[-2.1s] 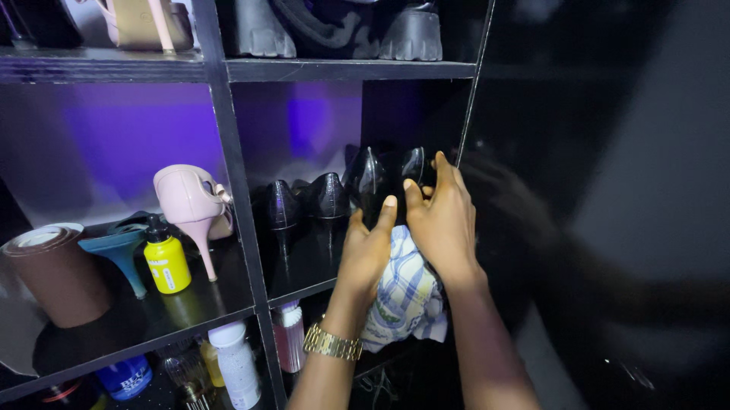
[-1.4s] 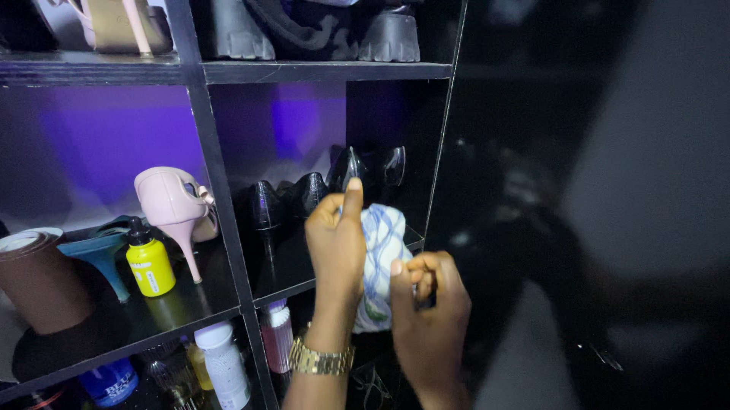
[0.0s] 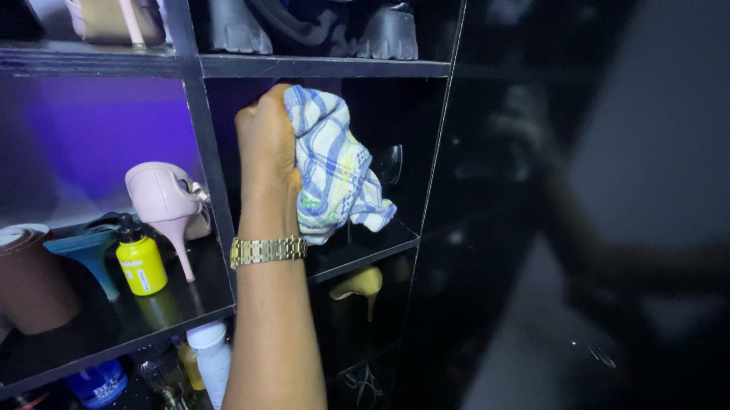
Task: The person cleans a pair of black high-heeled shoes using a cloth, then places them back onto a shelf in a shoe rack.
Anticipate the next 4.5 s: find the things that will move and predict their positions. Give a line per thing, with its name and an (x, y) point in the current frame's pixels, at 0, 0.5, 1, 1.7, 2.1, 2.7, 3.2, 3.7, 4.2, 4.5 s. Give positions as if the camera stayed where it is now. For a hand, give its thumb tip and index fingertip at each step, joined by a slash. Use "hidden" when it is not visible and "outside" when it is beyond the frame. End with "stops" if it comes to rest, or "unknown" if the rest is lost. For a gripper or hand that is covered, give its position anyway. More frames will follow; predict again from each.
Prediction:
blue and white checked cloth: (333, 165) (331, 163) (347, 205) (363, 356) outside outside outside outside outside outside
left hand: (292, 89)/(308, 96) (288, 86)/(307, 96) (310, 114)/(313, 131) (335, 262)/(331, 301) (354, 334)/(336, 381) (370, 376)/(367, 366) (363, 397)/(372, 374) outside/(358, 402) outside outside

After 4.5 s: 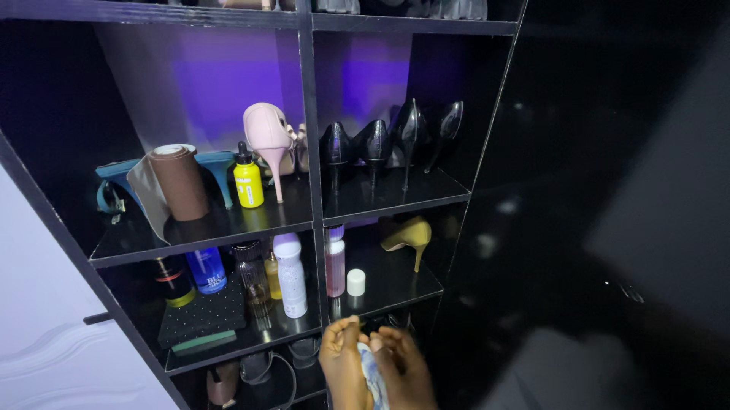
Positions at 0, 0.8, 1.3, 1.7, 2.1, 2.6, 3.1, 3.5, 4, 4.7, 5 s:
blue and white checked cloth: (373, 378) (388, 322) (402, 300) (408, 281) (402, 281) (389, 284) (375, 281) (374, 289) (382, 315) (382, 301) (380, 299)
left hand: (357, 319)/(358, 319) (363, 285)/(374, 283) (366, 282)/(356, 252) (362, 281)/(358, 256) (372, 282)/(360, 257) (366, 284)/(355, 259) (360, 280)/(352, 261) (362, 277)/(347, 259) (350, 272)/(361, 267) (345, 268)/(367, 262) (343, 270)/(367, 266)
right hand: (376, 339)/(379, 331) (385, 304)/(398, 296) (419, 267)/(431, 269) (425, 254)/(447, 260) (416, 259)/(435, 265) (395, 273)/(411, 266) (372, 279)/(380, 263) (370, 286)/(372, 275) (387, 284)/(390, 269) (374, 280)/(374, 258) (356, 285)/(364, 256)

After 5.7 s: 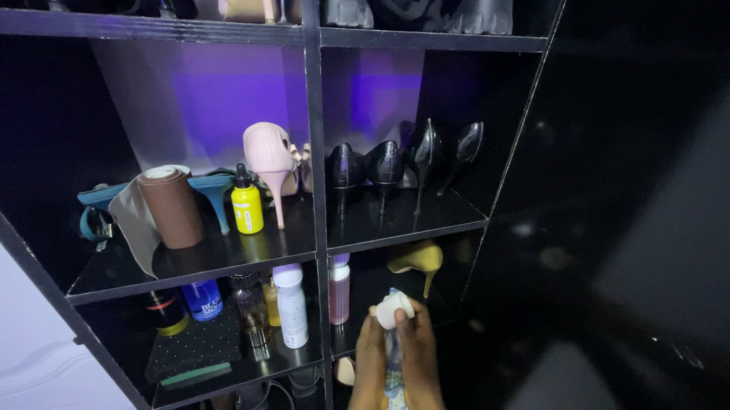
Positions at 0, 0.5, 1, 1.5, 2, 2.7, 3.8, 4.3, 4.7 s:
blue and white checked cloth: (395, 362) (379, 359) (369, 381) (365, 396) (358, 385) (359, 380) (373, 383) (394, 389) (390, 378)
small white container: (392, 310) (404, 317) (389, 327) (361, 335) (349, 330) (348, 327) (355, 328) (376, 325) (390, 308)
left hand: (373, 312)/(388, 309) (354, 329)/(373, 327) (364, 361)/(361, 325) (369, 354)/(361, 330) (358, 344)/(346, 326) (358, 337)/(345, 322) (368, 341)/(356, 323) (385, 336)/(377, 316) (389, 339)/(367, 312)
right hand: (401, 307)/(395, 304) (404, 312)/(405, 315) (381, 330)/(395, 317) (364, 339)/(363, 324) (352, 297)/(359, 274) (331, 308)/(341, 277) (379, 312)/(376, 300) (382, 333)/(375, 320) (391, 312)/(386, 300)

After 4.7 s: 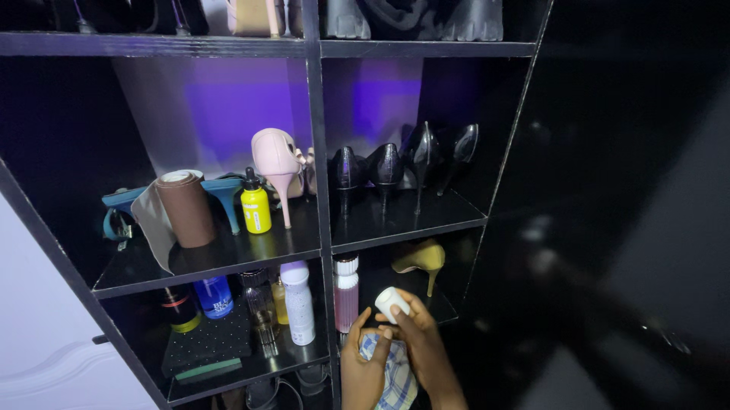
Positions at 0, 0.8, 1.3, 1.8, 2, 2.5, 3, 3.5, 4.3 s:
blue and white checked cloth: (392, 370) (386, 370) (382, 372) (381, 366) (382, 362) (391, 352) (415, 373) (428, 396) outside
small white container: (392, 304) (377, 297) (368, 311) stops
left hand: (391, 332)/(370, 308) (380, 337)/(364, 316) (368, 345)/(357, 319) (367, 335)/(359, 317) (369, 328)/(371, 315) (365, 316)/(375, 319) (389, 355)/(401, 352) (438, 403)/(423, 378) outside
right hand: (393, 306)/(388, 295) (370, 309)/(375, 284) (362, 323)/(365, 294) (374, 307)/(391, 285) (385, 311)/(392, 299) (389, 351)/(396, 326) (416, 367)/(413, 348) (435, 391)/(431, 373) outside

